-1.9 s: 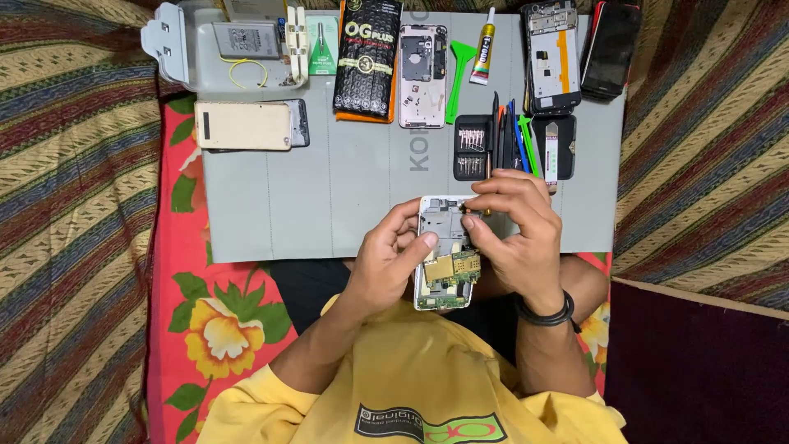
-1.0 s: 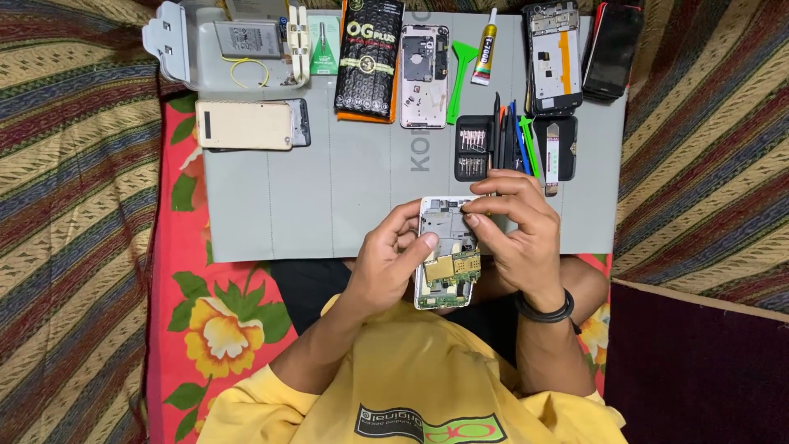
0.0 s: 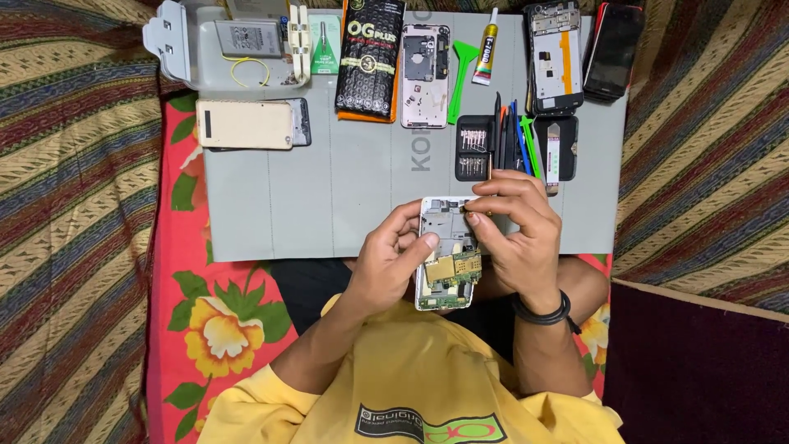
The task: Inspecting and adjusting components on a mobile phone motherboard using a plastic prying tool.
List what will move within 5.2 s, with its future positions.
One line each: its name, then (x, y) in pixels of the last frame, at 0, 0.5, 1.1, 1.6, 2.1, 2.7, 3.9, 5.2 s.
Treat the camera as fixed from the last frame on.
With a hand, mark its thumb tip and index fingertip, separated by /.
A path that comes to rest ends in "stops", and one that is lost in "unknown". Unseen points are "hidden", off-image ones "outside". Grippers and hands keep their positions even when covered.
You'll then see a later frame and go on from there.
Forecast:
green phone motherboard: (452, 268) (452, 267) (452, 266) (449, 271) (437, 271) (439, 277) (442, 279) (447, 281)
left hand: (435, 240)/(436, 203) (434, 240)/(436, 203) (433, 239)/(435, 203) (432, 231)/(435, 195) (438, 223)/(440, 206) (438, 223)/(441, 207) (440, 231)/(442, 215) (442, 240)/(442, 226)
right hand: (469, 210)/(468, 208) (467, 211)/(468, 207) (465, 209)/(465, 206) (464, 215)/(455, 211) (464, 222)/(451, 215) (468, 223)/(462, 213) (465, 226)/(454, 222) (470, 232)/(481, 214)

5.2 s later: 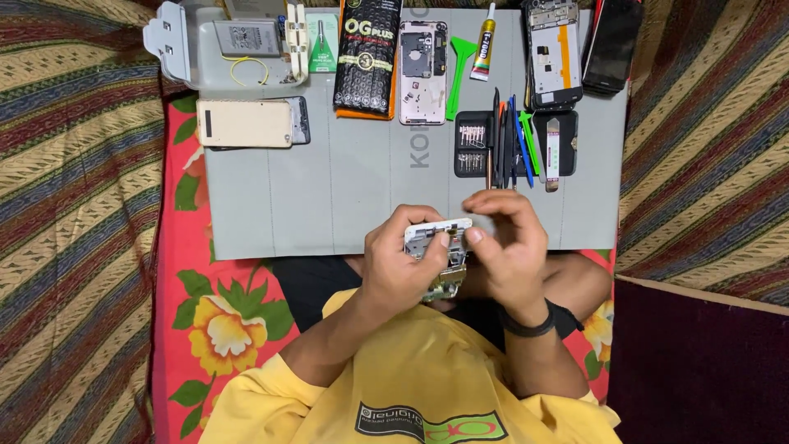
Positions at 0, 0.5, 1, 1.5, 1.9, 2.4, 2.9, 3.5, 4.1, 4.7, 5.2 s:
white opened phone chassis: (441, 255) (430, 249) (428, 244) (430, 245) stops
green phone motherboard: (446, 279) (443, 267) (435, 264) (440, 262) (439, 264) stops
left hand: (442, 238)/(441, 223) (431, 221)/(431, 206) (428, 217)/(430, 204) (429, 219)/(431, 206) (431, 219)/(432, 206) (433, 219)/(433, 206) (433, 219)/(433, 206) (434, 222)/(434, 209) (428, 226)/(436, 207) (432, 226)/(436, 207) (433, 222)/(435, 207)
right hand: (469, 229)/(481, 211) (463, 218)/(465, 203) (445, 220)/(444, 201) (453, 220)/(448, 206) (450, 216)/(447, 205) (449, 215)/(448, 206) (446, 217)/(443, 216) (445, 216)/(448, 209) (447, 215)/(448, 209) (447, 215)/(449, 212) (457, 219)/(453, 210)

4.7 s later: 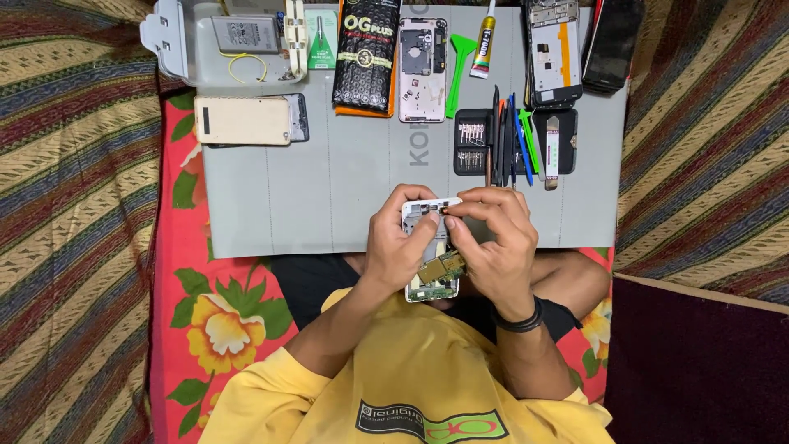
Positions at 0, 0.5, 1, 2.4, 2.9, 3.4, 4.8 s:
left hand: (433, 224)/(437, 205) (434, 220)/(436, 204) (430, 211)/(431, 194) (420, 193)/(450, 188) (387, 189)/(436, 183) (426, 221)/(441, 178) (418, 228)/(442, 180)
right hand: (448, 213)/(450, 209) (458, 216)/(454, 208) (467, 253)/(470, 236) (478, 261)/(465, 256) (470, 267)/(462, 256) (472, 265)/(466, 255) (473, 260)/(469, 250)

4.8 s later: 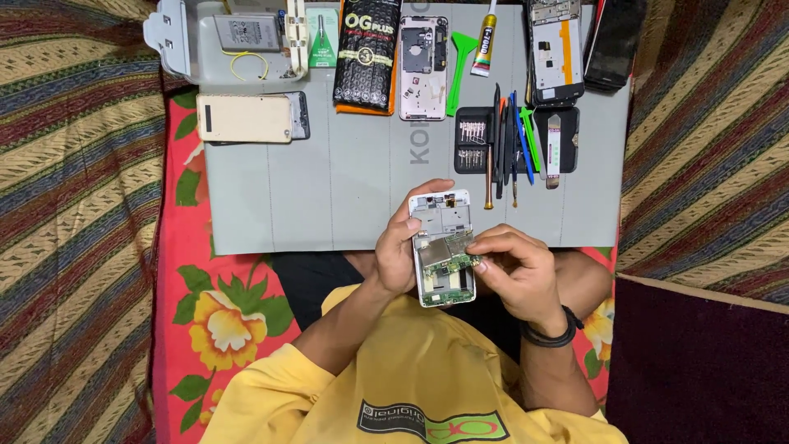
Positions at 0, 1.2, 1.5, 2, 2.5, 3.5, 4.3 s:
green phone motherboard: (449, 254) (445, 229) (446, 223) (444, 219) (442, 218) stops
left hand: (418, 228)/(442, 180) (418, 221)/(448, 180) (418, 220)/(451, 180) (413, 216)/(451, 179) (411, 213)/(450, 177) stops
right hand: (473, 260)/(469, 250) (474, 221)/(472, 213) (474, 216)/(472, 208) (472, 217)/(473, 206) (469, 216)/(472, 202) (463, 214)/(470, 192) (464, 214)/(471, 192)

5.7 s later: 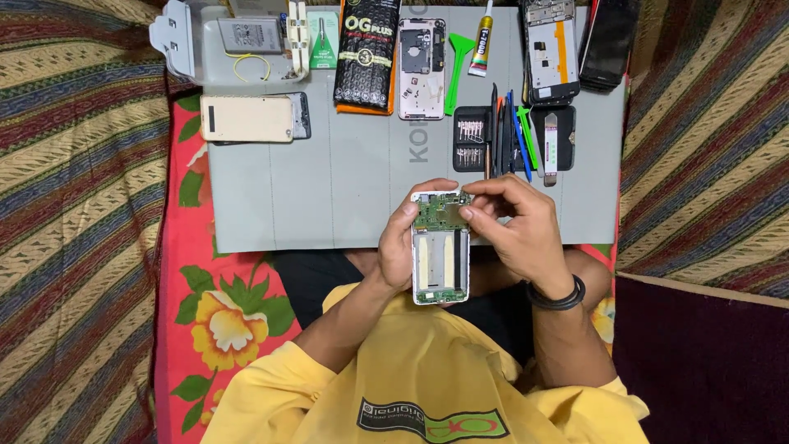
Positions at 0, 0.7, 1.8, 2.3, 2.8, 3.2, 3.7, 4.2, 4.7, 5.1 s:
green phone motherboard: (441, 211) (441, 214) (442, 217) (443, 218) (444, 218) (445, 219) (445, 220) (445, 220) (444, 227) (445, 239)
left hand: (411, 206)/(450, 177) (428, 224)/(448, 184) (436, 227)/(453, 188) (437, 225)/(454, 186) (440, 230)/(456, 190) (440, 231)/(456, 192) (441, 232)/(456, 193) (443, 236)/(458, 194) (442, 241)/(455, 196) (442, 248)/(454, 196)
right hand: (464, 211)/(468, 191) (461, 216)/(468, 193) (461, 217)/(467, 194) (462, 214)/(468, 191) (462, 218)/(469, 193) (462, 218)/(470, 195) (462, 220)/(471, 196) (461, 230)/(470, 196) (460, 233)/(472, 206) (465, 240)/(475, 225)

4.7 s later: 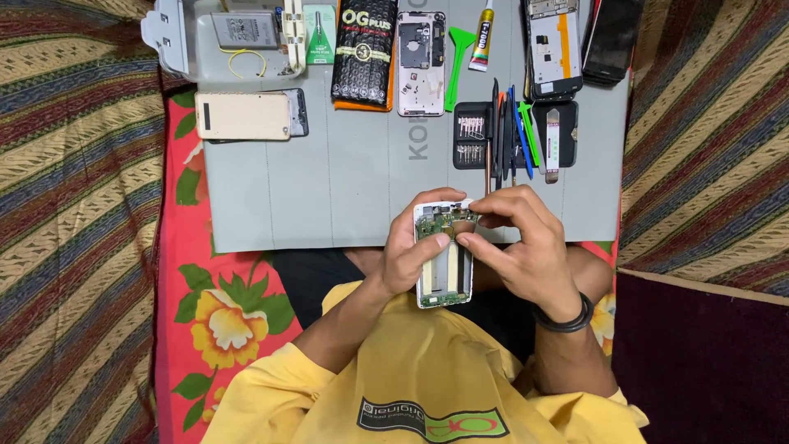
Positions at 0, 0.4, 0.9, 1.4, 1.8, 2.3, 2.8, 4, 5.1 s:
green phone motherboard: (445, 226) (446, 238) (446, 242) (445, 241) (445, 240) (446, 231) (447, 230) (441, 229) (442, 219)
left hand: (443, 240)/(457, 194) (443, 247)/(455, 194) (445, 251)/(445, 190) (411, 223)/(449, 191) (414, 224)/(449, 195) (426, 228)/(454, 196) (451, 243)/(457, 201) (405, 212)/(447, 195) (447, 231)/(441, 208)
right hand: (461, 232)/(474, 204) (466, 239)/(477, 224) (468, 242)/(477, 230) (466, 242)/(470, 231) (466, 240)/(472, 224) (466, 228)/(472, 211) (465, 228)/(472, 211) (465, 228)/(469, 213) (465, 218)/(469, 205)

